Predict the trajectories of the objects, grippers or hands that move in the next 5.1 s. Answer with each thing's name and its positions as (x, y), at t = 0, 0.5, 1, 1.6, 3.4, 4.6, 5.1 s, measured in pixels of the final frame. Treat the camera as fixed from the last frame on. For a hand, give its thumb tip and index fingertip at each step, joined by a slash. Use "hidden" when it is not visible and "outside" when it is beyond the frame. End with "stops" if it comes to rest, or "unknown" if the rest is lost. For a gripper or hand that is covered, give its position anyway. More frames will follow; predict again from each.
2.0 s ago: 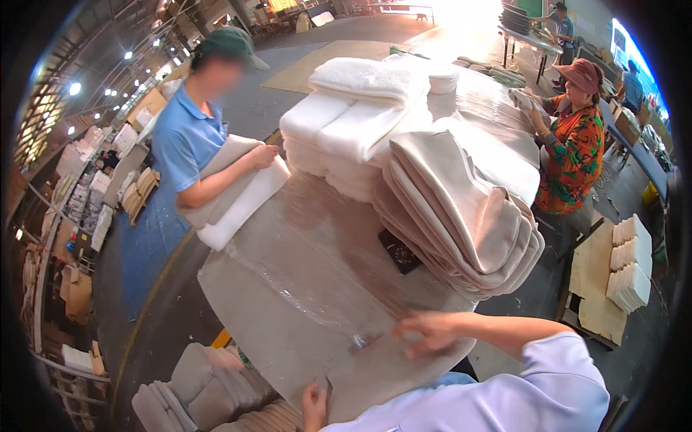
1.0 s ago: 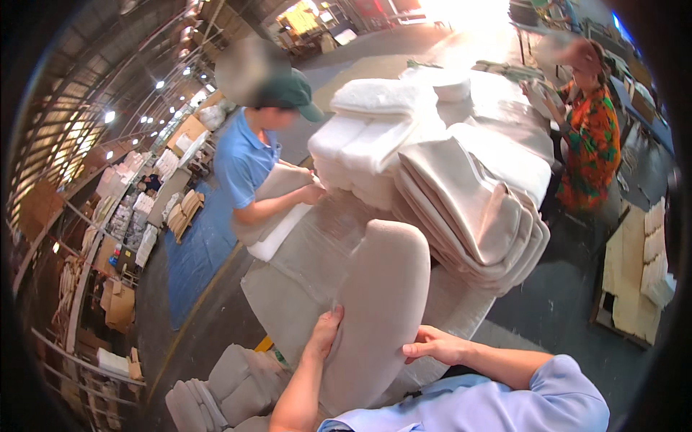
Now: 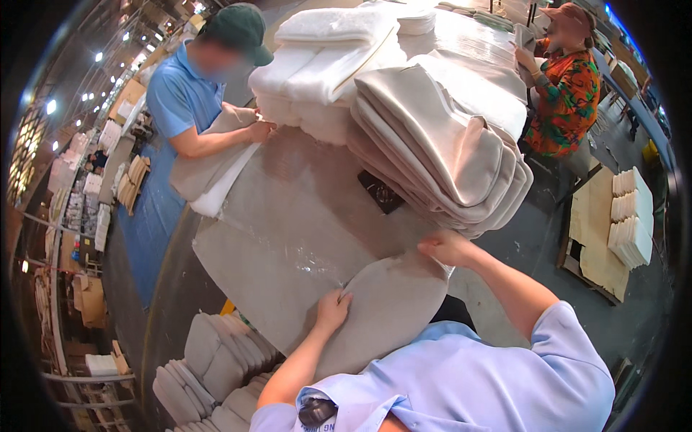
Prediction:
grey fabric cushion with white padding: (381, 311) (376, 315) (387, 319) (383, 325) (383, 320) (356, 270) (360, 262)
left hand: (351, 293)/(346, 295) (341, 310)/(334, 310) (343, 317)/(339, 319) (353, 303)/(346, 307) (305, 322)/(307, 331) (267, 212)/(289, 205) (272, 213)/(295, 201)
right hand: (418, 247)/(420, 246) (387, 269)/(385, 262) (394, 274)/(392, 268) (379, 273)/(379, 270) (411, 251)/(424, 249) (326, 230)/(317, 222) (294, 204)/(290, 206)

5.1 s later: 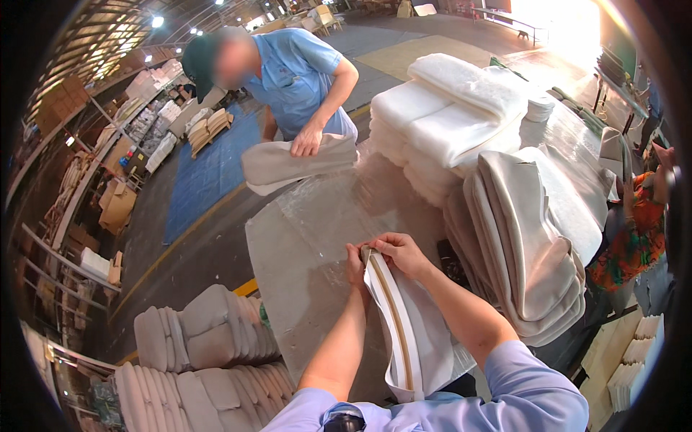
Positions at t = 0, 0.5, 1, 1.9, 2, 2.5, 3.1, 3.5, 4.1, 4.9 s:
grey fabric cushion with white padding: (407, 324) (409, 324) (407, 323) (405, 334) (404, 333) (395, 330) (391, 323) (392, 324) (402, 325) (404, 326)
left hand: (346, 242)/(372, 240) (351, 240)/(377, 237) (348, 242)/(371, 241) (387, 203)/(408, 225) (392, 210)/(411, 232) (364, 231)/(379, 237) (302, 299)/(312, 299) (352, 393)/(341, 366) (398, 375)/(380, 340) (410, 252)/(411, 236)
right hand: (375, 247)/(369, 246) (376, 251)/(376, 250) (380, 254)/(370, 246) (365, 258)/(365, 259) (365, 261)/(364, 262) (368, 264)/(367, 262) (476, 331)/(473, 317) (469, 238)/(447, 249) (422, 240)/(423, 229) (425, 254)/(420, 262)

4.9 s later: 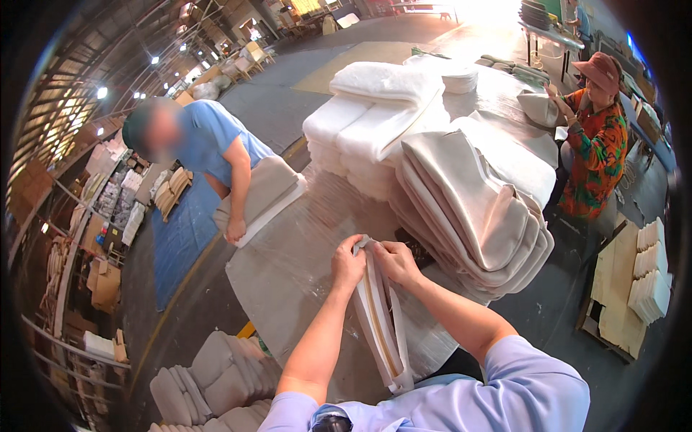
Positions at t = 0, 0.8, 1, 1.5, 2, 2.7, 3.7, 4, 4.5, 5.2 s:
grey fabric cushion with white padding: (379, 315) (378, 327) (380, 324) (379, 323) (381, 315) (372, 319) (366, 304) (365, 307) (367, 313) (367, 313)
left hand: (362, 248)/(360, 234) (352, 248)/(354, 246) (356, 248)/(357, 247) (358, 249)/(357, 250) (354, 253)/(354, 254) (346, 263)/(346, 264) (350, 265)/(350, 262) (352, 263)/(347, 253) (346, 260)/(350, 262) (340, 265)/(347, 269)
right hand: (374, 244)/(374, 254) (361, 261)/(363, 262) (361, 260)/(366, 260) (357, 262)/(360, 263) (352, 234)/(349, 245) (343, 248)/(342, 251) (353, 244)/(347, 253) (358, 236)/(347, 252) (351, 231)/(339, 251) (341, 246)/(338, 252)

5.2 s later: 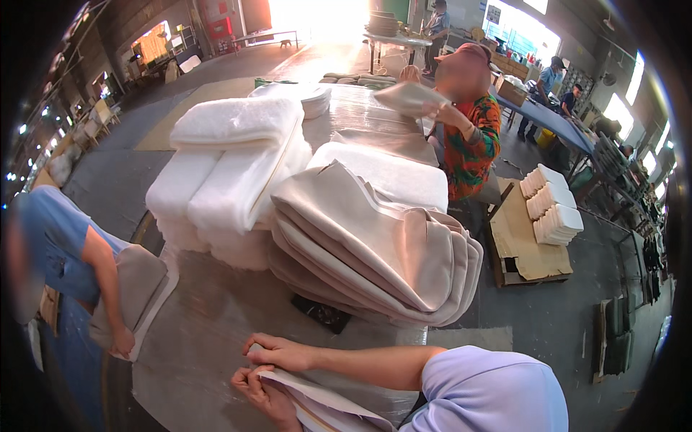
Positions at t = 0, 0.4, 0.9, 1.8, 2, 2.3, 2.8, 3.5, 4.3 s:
grey fabric cushion with white padding: (322, 408) (314, 401) (310, 397) (301, 412) (312, 417) (322, 413) (325, 403) (319, 408) outside
left hand: (260, 374)/(268, 371) (260, 372)/(270, 370) (254, 372)/(259, 364) (248, 408)/(262, 403) (247, 390)/(256, 388) (256, 368)/(264, 367) (268, 360)/(275, 354) (257, 375)/(263, 371) outside
right hand: (248, 352)/(246, 355) (247, 329)/(252, 352) (232, 348)/(241, 360) (303, 387)/(291, 401) (298, 374)/(292, 366) (244, 346)/(239, 341) (252, 326)/(254, 342) (244, 325)/(249, 344) (365, 383)/(355, 395)

